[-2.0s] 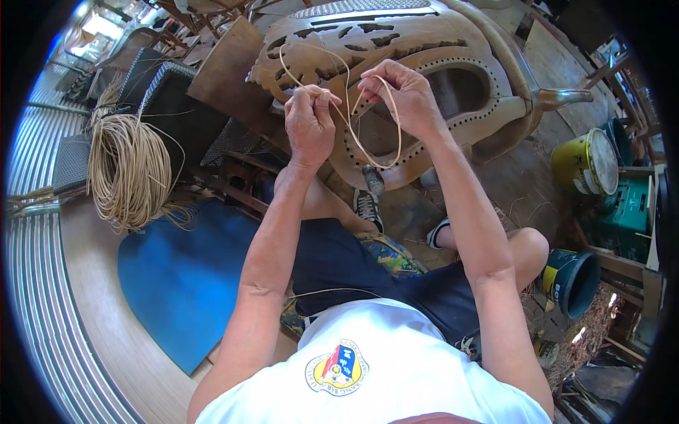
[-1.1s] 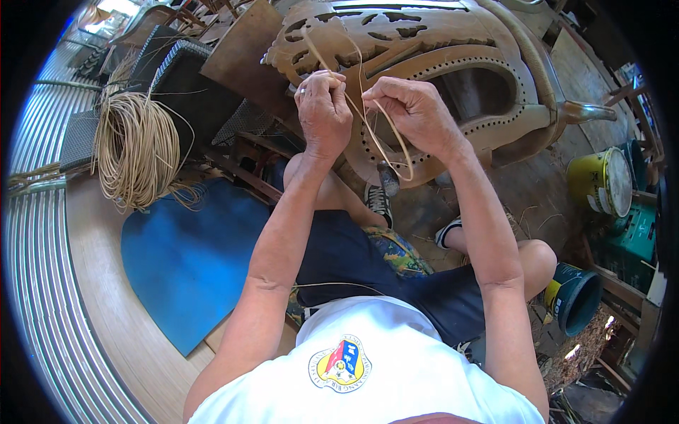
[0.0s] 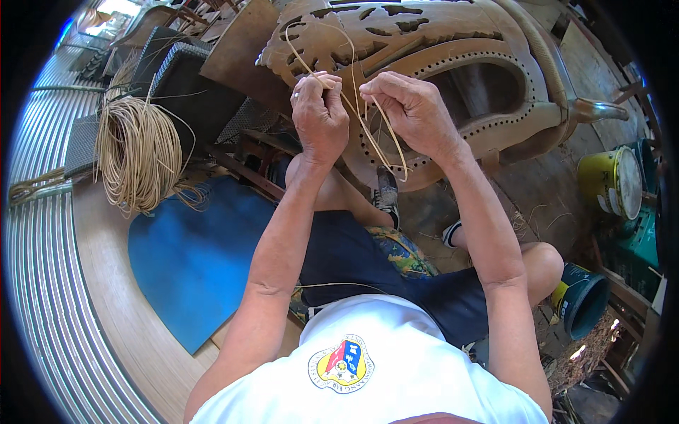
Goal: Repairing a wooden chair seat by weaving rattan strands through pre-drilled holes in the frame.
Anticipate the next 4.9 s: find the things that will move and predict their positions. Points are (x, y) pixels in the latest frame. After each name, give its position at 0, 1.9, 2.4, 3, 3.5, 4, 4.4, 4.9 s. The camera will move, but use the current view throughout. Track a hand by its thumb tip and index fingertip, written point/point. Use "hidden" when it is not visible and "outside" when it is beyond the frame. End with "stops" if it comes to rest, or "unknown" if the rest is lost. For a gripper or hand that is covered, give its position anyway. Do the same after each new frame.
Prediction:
long thin rattan strand: (353, 64) (358, 74) (350, 81) (353, 95) (351, 83) (287, 76) (364, 81) (377, 82)
right hand: (373, 97)/(370, 89) (385, 98)/(377, 91) (409, 60)/(401, 59) (484, 28)/(473, 28) (372, 63)/(368, 70) outside (357, 51)/(366, 56) (477, 132)/(480, 138)

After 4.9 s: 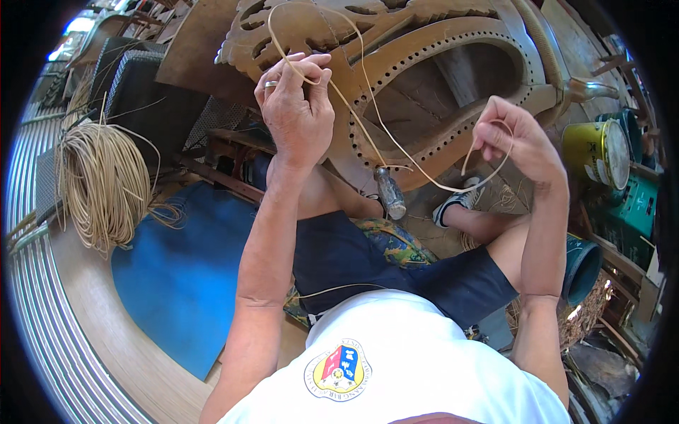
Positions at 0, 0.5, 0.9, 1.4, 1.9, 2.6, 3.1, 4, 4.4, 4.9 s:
long thin rattan strand: (364, 69) (392, 79) (405, 62) (424, 67) (421, 57) (392, 44) (387, 39) (386, 31) (383, 31) (377, 32)
right hand: (480, 122)/(482, 127) (445, 209)/(450, 207) (415, 224)/(416, 214) (405, 229)/(401, 217) (411, 231)/(397, 208) (411, 191)/(414, 182) (406, 161)/(406, 162) (388, 154)/(388, 154) (385, 149)/(389, 148) (387, 146)/(365, 134)

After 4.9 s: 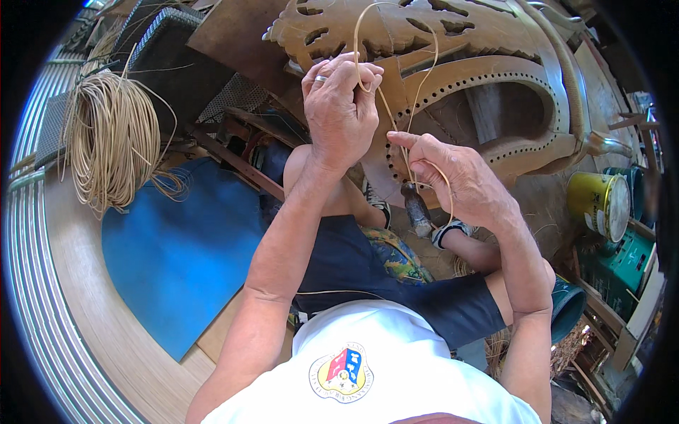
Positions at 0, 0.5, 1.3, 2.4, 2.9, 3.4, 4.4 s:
long thin rattan strand: (436, 53) (414, 78) (383, 102) (380, 101) (380, 103) (374, 103) (358, 136)
left hand: (375, 78)/(372, 80) (371, 76)/(368, 80) (370, 74)/(366, 78) (365, 73)/(360, 77) (366, 74)/(361, 77) (367, 73)/(358, 78) (364, 80)/(351, 76)
right hand: (420, 164)/(402, 147) (435, 142)/(439, 138) (418, 95)/(420, 95) (408, 117)/(410, 113) (404, 122)/(405, 110) (437, 214)/(433, 220) (415, 201)/(416, 204)

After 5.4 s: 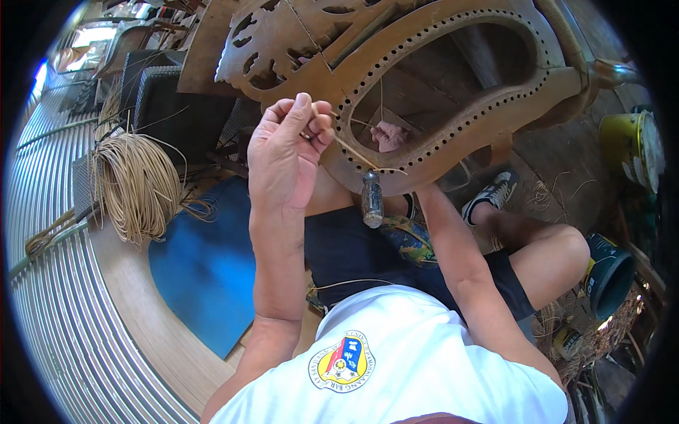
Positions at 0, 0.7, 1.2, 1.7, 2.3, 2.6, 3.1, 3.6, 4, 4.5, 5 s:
long thin rattan strand: (350, 148) (368, 131) (413, 190) (412, 188) (473, 247) (504, 263) (513, 289) (473, 280) (433, 242) (441, 251) (446, 262)
left hand: (296, 98)/(300, 100) (314, 142)/(314, 125) (336, 159)/(334, 147) (363, 132)/(360, 113) (360, 150)/(359, 139) (366, 154)/(364, 148) (391, 167)/(394, 168) (431, 214)/(424, 216) (430, 219)/(424, 221) (441, 231)/(437, 233) (439, 227)/(435, 230)
right hand: (374, 132)/(379, 138) (407, 164)/(409, 164) (426, 220)/(429, 227) (422, 211)/(429, 213) (558, 365)/(555, 370) (592, 374)/(590, 377) (589, 404)/(589, 401) (590, 340)/(597, 342) (433, 262)/(445, 250) (443, 266)/(440, 267) (457, 282)/(456, 281)

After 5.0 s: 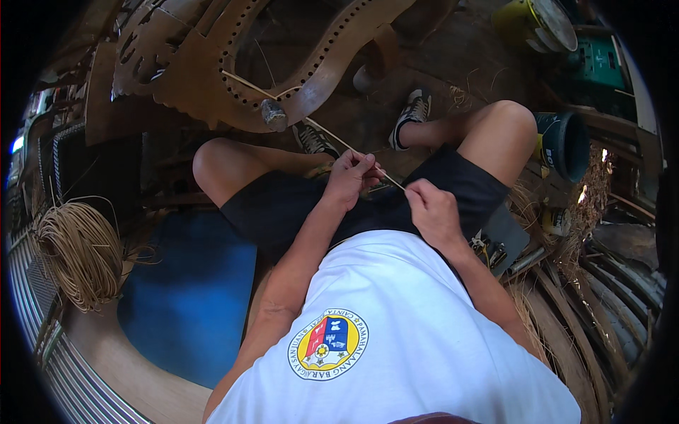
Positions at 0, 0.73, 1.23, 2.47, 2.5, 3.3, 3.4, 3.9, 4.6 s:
long thin rattan strand: (393, 180) (438, 195) (392, 203) (371, 156) (371, 157) (358, 171) (357, 169) (349, 152) (341, 157)
left hand: (370, 153)/(367, 159) (361, 154)/(354, 152) (344, 152)/(336, 150) (330, 141)/(327, 132) (329, 141)/(326, 131) (325, 141)/(323, 136) (325, 142)/(322, 141) (319, 138)/(318, 142) (326, 146)/(319, 148)
right hand: (412, 190)/(412, 191) (557, 263)/(556, 270) (474, 154)/(422, 166) (312, 118)/(303, 120) (310, 121)/(302, 122) (300, 123)/(291, 117) (300, 114)/(291, 110) (297, 95)/(276, 81) (291, 88)/(278, 93)

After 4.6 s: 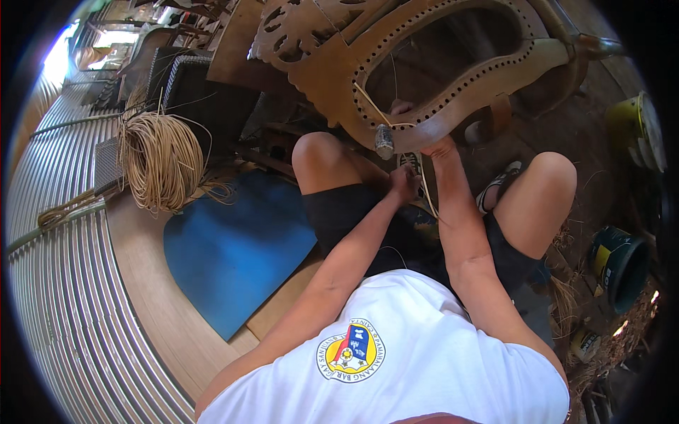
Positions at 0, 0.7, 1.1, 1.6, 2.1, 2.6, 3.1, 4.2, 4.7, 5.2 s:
long thin rattan strand: (428, 196) (437, 191) (435, 202) (434, 202) (432, 202) (430, 196) (440, 211) (487, 162) (541, 232) (434, 222)
left hand: (420, 179)/(413, 178) (422, 177)/(416, 176) (423, 180)/(418, 174) (424, 179)/(418, 172) (422, 178)/(419, 173) (423, 175)/(420, 169) (429, 177)/(422, 172) (444, 167)/(443, 168) (397, 120)/(397, 115) (393, 123)/(393, 110)
right hand: (408, 119)/(396, 118) (415, 132)/(400, 117) (409, 131)/(400, 119) (398, 144)/(394, 133) (409, 148)/(403, 136) (402, 137)/(398, 124) (424, 160)/(438, 148) (519, 214)/(530, 220) unknown

